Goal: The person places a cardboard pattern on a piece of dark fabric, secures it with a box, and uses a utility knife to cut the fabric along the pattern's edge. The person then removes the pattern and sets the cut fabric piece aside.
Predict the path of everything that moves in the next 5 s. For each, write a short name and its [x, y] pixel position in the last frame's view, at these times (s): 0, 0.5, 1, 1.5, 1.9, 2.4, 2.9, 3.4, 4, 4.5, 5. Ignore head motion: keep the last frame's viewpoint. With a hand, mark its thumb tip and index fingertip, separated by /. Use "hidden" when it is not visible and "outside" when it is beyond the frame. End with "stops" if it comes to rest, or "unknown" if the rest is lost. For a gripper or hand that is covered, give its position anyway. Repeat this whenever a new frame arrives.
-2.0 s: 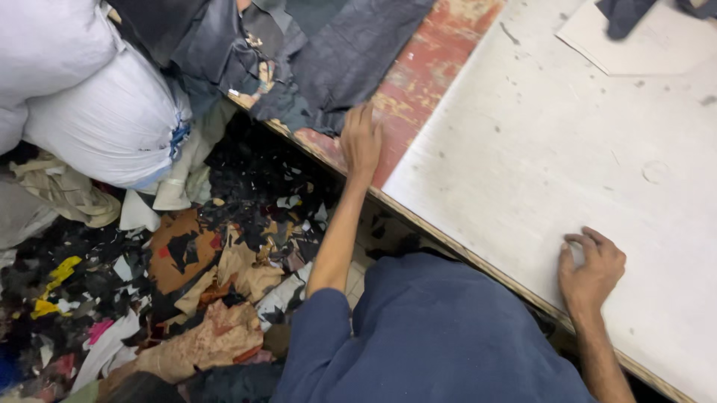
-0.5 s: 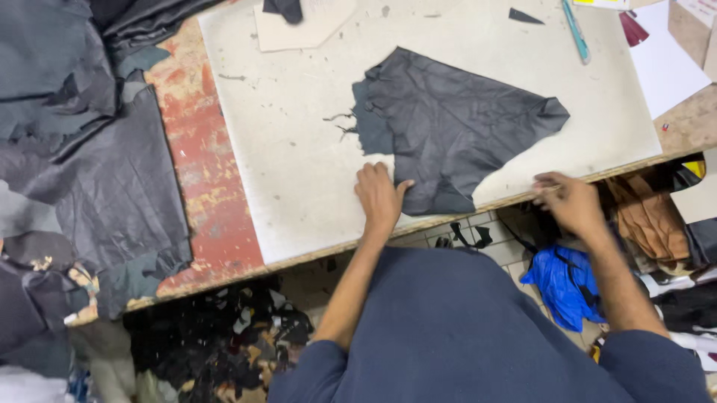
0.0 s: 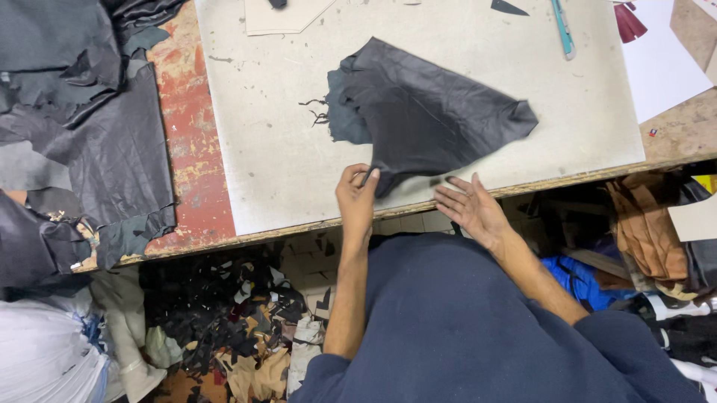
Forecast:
dark leather piece: [423, 112] [359, 226] [320, 64] [405, 90] stops
left hand: [377, 171]/[374, 167] [261, 264]/[236, 265] [151, 34]/[134, 25] [287, 142]/[295, 130] [297, 155]/[270, 147] [286, 161]/[273, 148] [329, 124]/[302, 101] [471, 123]/[458, 87] [488, 129]/[484, 91] [490, 128]/[485, 90] [492, 115]/[475, 76]
right hand: [478, 174]/[446, 179] [442, 139]/[420, 144] [502, 11]/outside [464, 130]/[509, 95] [433, 124]/[452, 86] [319, 140]/[328, 95] [434, 94]/[465, 61] [479, 108]/[505, 78] [503, 145]/[518, 122] [527, 135]/[536, 113] [701, 88]/outside

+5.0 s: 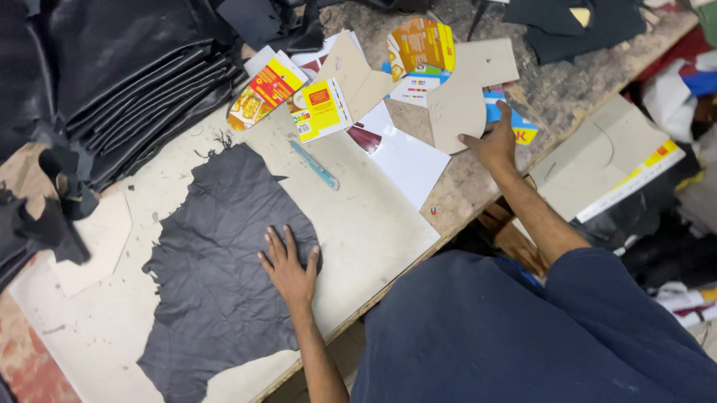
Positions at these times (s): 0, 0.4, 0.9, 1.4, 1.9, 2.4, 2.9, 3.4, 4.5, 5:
dark leather piece: [226, 269] [226, 269] [226, 269] [226, 269] [226, 269] [226, 269] [226, 269] [203, 256] [199, 283] [199, 283]
arch-shaped cardboard pattern: [462, 98] [494, 58] [377, 200] [202, 277] [205, 300] [209, 290] [205, 300] [217, 297] [283, 234] [285, 227]
left hand: [317, 247]/[284, 226] [388, 217]/[328, 188] [379, 232]/[309, 223] [219, 314]/[201, 344] [225, 343]/[173, 383] [202, 364]/[185, 359] [213, 366]/[181, 367] [219, 363]/[171, 358] [287, 258]/[267, 209] [292, 245]/[270, 206]
right hand: [462, 136]/[495, 106] [508, 121]/[494, 120] [402, 198]/[403, 157] [275, 290]/[248, 247] [250, 277]/[216, 245] [249, 277]/[229, 259] [277, 286]/[265, 269] [308, 321]/[283, 287] [287, 313]/[294, 290] [291, 307]/[296, 283]

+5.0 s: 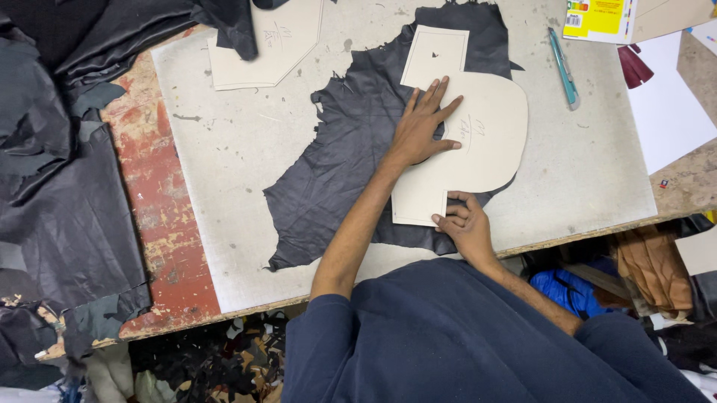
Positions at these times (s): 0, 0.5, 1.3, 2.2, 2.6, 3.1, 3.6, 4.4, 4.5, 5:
arch-shaped cardboard pattern: [476, 129] [480, 117] [478, 114] [425, 110] [390, 158] [415, 131] [403, 157] [403, 172] [413, 164] [459, 127]
left hand: [460, 154]/[462, 98] [432, 229]/[437, 227] outside [390, 237]/[391, 223] [432, 216]/[382, 209] [412, 227]/[398, 217] [408, 220]/[382, 213] [419, 226]/[391, 217] [431, 222]/[409, 211] [479, 200]/[478, 180]
right hand: [437, 216]/[448, 195] [440, 209]/[454, 183] [446, 204]/[455, 186] [456, 206]/[440, 183] [484, 218]/[451, 192] [487, 73]/[487, 47] [430, 84]/[428, 67] [451, 108]/[445, 89] [459, 95]/[453, 78] [453, 69]/[455, 32]

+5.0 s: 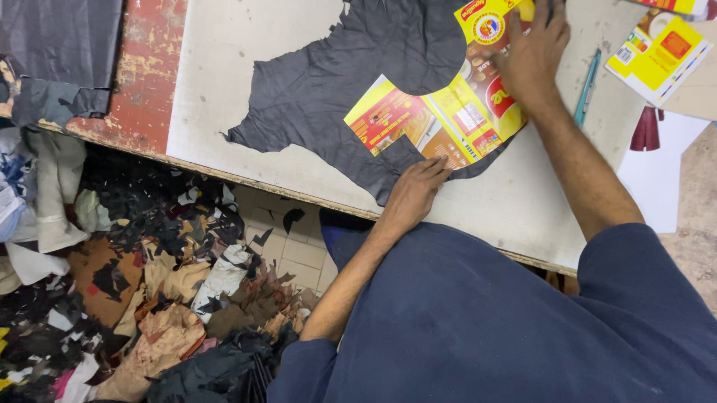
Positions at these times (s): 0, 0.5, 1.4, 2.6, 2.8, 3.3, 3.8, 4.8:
arch-shaped cardboard pattern: [462, 112] [469, 115] [463, 112] [438, 82] [436, 83] [384, 123] [395, 116] [345, 104]
left hand: [439, 185]/[449, 168] [391, 158]/[380, 132] [387, 151]/[361, 116] [287, 104]/[250, 89] [273, 114]/[242, 98] [251, 116]/[238, 120] [248, 111]/[238, 118] [247, 112]/[240, 109]
right hand: [490, 57]/[512, 20] [459, 74]/[471, 46] [440, 88]/[457, 51] [436, 93]/[458, 49] [427, 112]/[435, 61] [367, 169]/[356, 125] [382, 108]/[371, 60] [337, 208]/[303, 196]

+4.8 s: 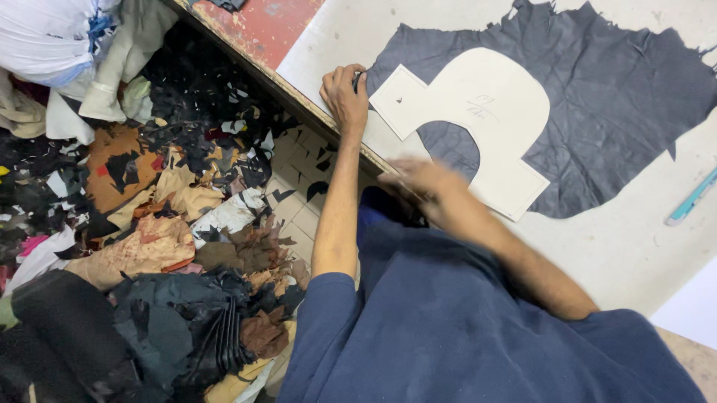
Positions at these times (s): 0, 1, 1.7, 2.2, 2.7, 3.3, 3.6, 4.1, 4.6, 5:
arch-shaped cardboard pattern: [482, 106] [484, 98] [478, 97] [484, 101] [481, 102] [479, 104] [482, 110] [480, 108] [490, 112] [507, 108]
left hand: [366, 74]/[362, 68] [356, 76]/[367, 59] [405, 112]/[387, 71] [402, 113]/[386, 79] [405, 109]/[387, 79] [457, 118]/[443, 62] [458, 118]/[441, 67] [460, 119]/[440, 67] [465, 127]/[447, 75] [414, 102]/[418, 77]
right hand: [418, 199]/[394, 173] [443, 107]/[447, 80] [439, 102]/[442, 76] [492, 216]/[508, 187] [499, 221]/[507, 199] [514, 217]/[510, 207] [510, 225]/[504, 212] [515, 235]/[505, 219] [471, 219]/[484, 183] [486, 210]/[505, 189]

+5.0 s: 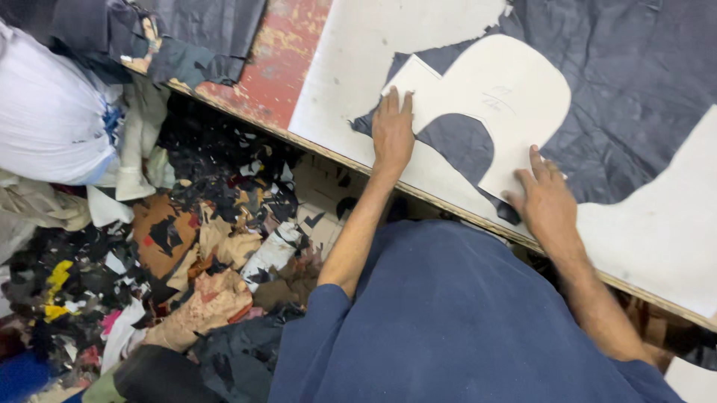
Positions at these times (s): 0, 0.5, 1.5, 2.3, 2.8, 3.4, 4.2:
dark leather piece: [577, 78] [577, 78] [557, 80] [555, 89] [555, 93] [550, 85] [564, 105]
left hand: [408, 114]/[406, 91] [406, 124]/[400, 102] [373, 96]/[363, 96] [382, 91]/[373, 93] [375, 96]/[370, 97] [378, 99]/[383, 88] [483, 128]/[471, 69]
right hand: [505, 197]/[517, 173] [508, 185]/[456, 113] [511, 159]/[443, 108] [513, 158]/[442, 111] [511, 157]/[441, 112] [507, 150]/[437, 115] [507, 148]/[458, 107]

